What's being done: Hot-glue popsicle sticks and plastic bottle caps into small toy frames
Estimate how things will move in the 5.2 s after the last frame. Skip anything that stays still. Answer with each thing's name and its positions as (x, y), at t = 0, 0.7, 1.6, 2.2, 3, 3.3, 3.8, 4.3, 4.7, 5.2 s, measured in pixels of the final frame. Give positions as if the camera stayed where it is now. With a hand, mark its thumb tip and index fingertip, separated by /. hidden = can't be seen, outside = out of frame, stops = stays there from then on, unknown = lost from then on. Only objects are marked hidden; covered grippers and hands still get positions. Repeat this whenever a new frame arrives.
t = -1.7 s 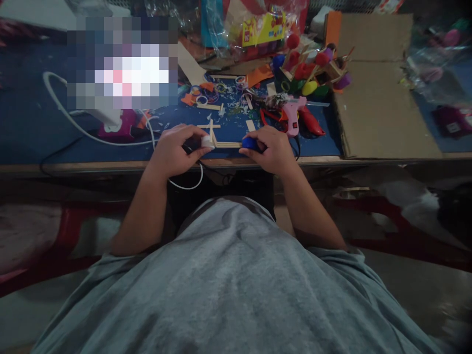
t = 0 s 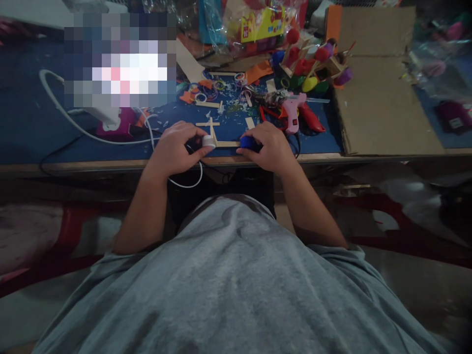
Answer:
popsicle-stick T-frame with white bottle cap: (210, 135) (210, 135) (206, 134) (196, 108) (194, 58) (196, 67) (191, 65) (194, 69) (196, 64) (187, 54)
popsicle-stick strip with blue bottle cap: (239, 143) (239, 143) (239, 143) (243, 126) (241, 86) (239, 87) (235, 88) (238, 82) (246, 74) (238, 101)
left hand: (211, 148)/(206, 142) (211, 146)/(207, 141) (212, 146)/(209, 139) (211, 121)/(209, 110) (198, 52)/(203, 63) (198, 61)/(206, 71) (194, 64)/(199, 67) (203, 71)/(204, 72) (199, 66)/(200, 72) (195, 58)/(194, 65)
right hand: (236, 150)/(240, 142) (236, 151)/(241, 142) (236, 150)/(241, 143) (240, 135)/(245, 125) (240, 88)/(238, 92) (236, 92)/(237, 90) (232, 92)/(231, 85) (232, 91)/(234, 80) (235, 84)/(240, 76) (234, 107)/(238, 107)

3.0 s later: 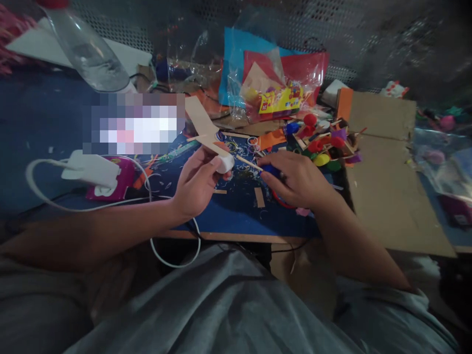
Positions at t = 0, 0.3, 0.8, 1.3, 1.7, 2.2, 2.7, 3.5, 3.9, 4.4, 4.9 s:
popsicle-stick T-frame with white bottle cap: (218, 154) (218, 156) (211, 149) (215, 153) (217, 146) (210, 146) (221, 163) (228, 171) (231, 173) stops
popsicle-stick strip with blue bottle cap: (260, 168) (259, 171) (254, 171) (258, 165) (267, 160) (254, 175) (251, 186) (256, 187) stops
left hand: (224, 157)/(226, 153) (222, 157)/(227, 156) (215, 151)/(220, 149) (224, 162)/(224, 154) (220, 153)/(219, 150) (220, 157)/(215, 152) (227, 167)/(227, 163) (235, 187)/(235, 175) (239, 195)/(238, 179) (240, 200)/(243, 183) (239, 194)/(240, 179)
right hand: (260, 174)/(255, 168) (255, 178)/(255, 173) (251, 177)/(250, 166) (250, 172)/(255, 165) (254, 168)/(261, 163) (248, 182)/(253, 180) (242, 195)/(250, 186) (240, 189)/(241, 182) (244, 185)/(245, 184) (252, 182)/(253, 185) (244, 189)/(246, 183)

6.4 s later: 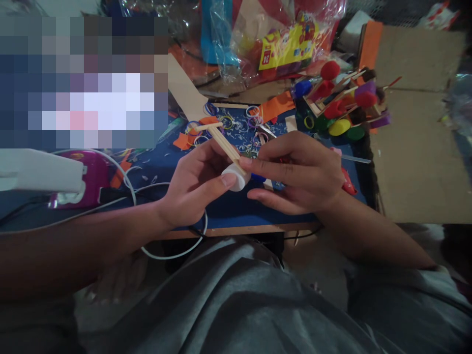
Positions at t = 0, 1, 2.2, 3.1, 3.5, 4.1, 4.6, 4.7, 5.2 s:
popsicle-stick T-frame with white bottle cap: (228, 155) (227, 157) (230, 158) (237, 168) (238, 168) (238, 167) stops
left hand: (239, 186)/(240, 166) (242, 171)/(247, 165) (247, 170)/(246, 170) (259, 199)/(253, 184) (258, 198)/(252, 185) (259, 196)/(247, 186) (254, 188)/(253, 181) stops
right hand: (246, 194)/(232, 169) (242, 191)/(236, 177) (242, 189)/(252, 188) (249, 193)/(252, 192) (250, 193)/(252, 193) (248, 194)/(251, 191) (252, 192)/(260, 194) (253, 192)/(256, 190) (253, 182)/(254, 191)

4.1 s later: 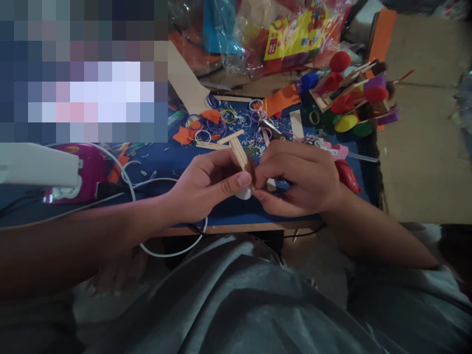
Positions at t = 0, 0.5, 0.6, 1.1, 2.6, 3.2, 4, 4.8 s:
left hand: (263, 193)/(251, 183) (258, 186)/(257, 177) (257, 183)/(256, 177) (257, 184)/(255, 181) (257, 178)/(251, 174) (260, 185)/(253, 176) (256, 177)/(249, 176) (258, 187)/(253, 179)
right hand: (252, 192)/(254, 188) (256, 189)/(263, 192) (257, 189)/(260, 187) (256, 179)/(257, 188) (252, 182)/(255, 184) (254, 181)/(254, 184) (251, 188)/(253, 182) (251, 184)/(256, 186)

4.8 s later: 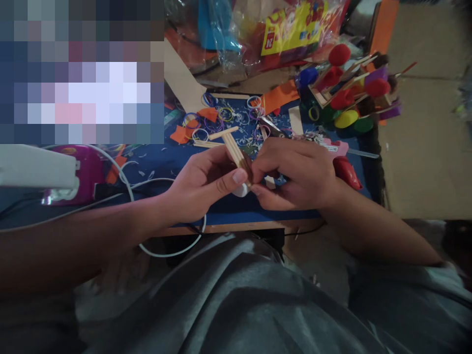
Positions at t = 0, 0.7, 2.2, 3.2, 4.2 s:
popsicle-stick T-frame with white bottle cap: (236, 158) (235, 158) (229, 153) (225, 147) (232, 153)
left hand: (255, 185)/(250, 177) (255, 183)/(250, 177) (245, 171)/(244, 160) (244, 161)/(243, 156) (258, 182)/(246, 174)
right hand: (248, 183)/(253, 184) (251, 179)/(252, 184) (256, 177)/(253, 183) (254, 170)/(253, 164) (248, 186)/(249, 182)

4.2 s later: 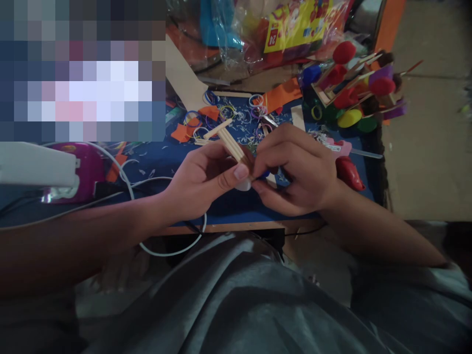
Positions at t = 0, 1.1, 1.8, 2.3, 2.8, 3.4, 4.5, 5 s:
left hand: (261, 182)/(248, 173) (255, 182)/(252, 177) (256, 180)/(250, 171) (253, 182)/(247, 171) (250, 176)/(252, 167) (257, 177)/(249, 165) (253, 181)/(248, 163) (260, 190)/(251, 174)
right hand: (250, 185)/(251, 181) (255, 178)/(257, 183) (244, 197)/(243, 179) (262, 176)/(257, 170) (227, 193)/(224, 166) (247, 184)/(247, 177) (249, 189)/(248, 172) (254, 179)/(254, 182)

